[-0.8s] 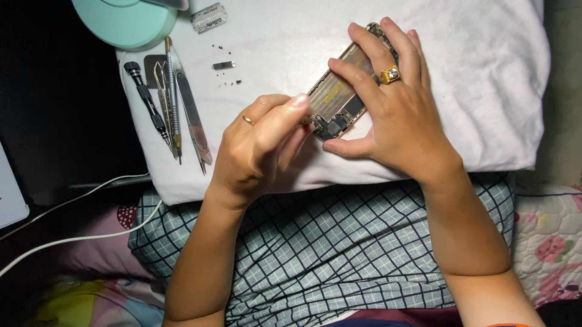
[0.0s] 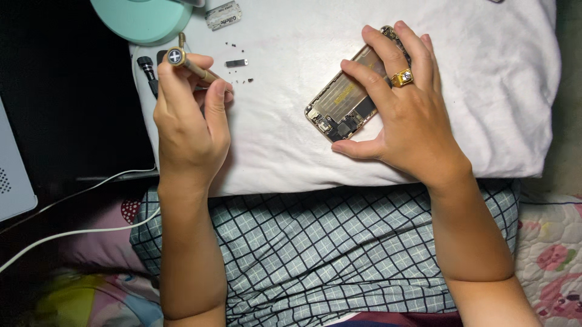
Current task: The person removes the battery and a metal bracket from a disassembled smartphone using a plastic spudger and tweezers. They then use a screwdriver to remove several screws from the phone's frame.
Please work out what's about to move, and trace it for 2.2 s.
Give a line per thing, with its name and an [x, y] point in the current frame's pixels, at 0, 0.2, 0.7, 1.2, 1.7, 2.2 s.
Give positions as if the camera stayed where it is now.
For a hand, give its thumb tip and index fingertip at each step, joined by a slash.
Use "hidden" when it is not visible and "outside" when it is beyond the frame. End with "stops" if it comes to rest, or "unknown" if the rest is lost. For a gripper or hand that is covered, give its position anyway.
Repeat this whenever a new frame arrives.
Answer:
gold precision screwdriver: [197, 70] [203, 69] [187, 73] [293, 119] [319, 123] hidden
left hand: [212, 79]/[204, 67] [216, 79]/[209, 67] [210, 80]/[199, 70] [302, 129]/[291, 118] [316, 130]/[306, 116] [337, 148]/[349, 127]
right hand: [335, 148]/[346, 66] [334, 146]/[346, 66] [335, 146]/[347, 66] [334, 144]/[345, 65] [331, 144]/[345, 66] [339, 136]/[344, 66]

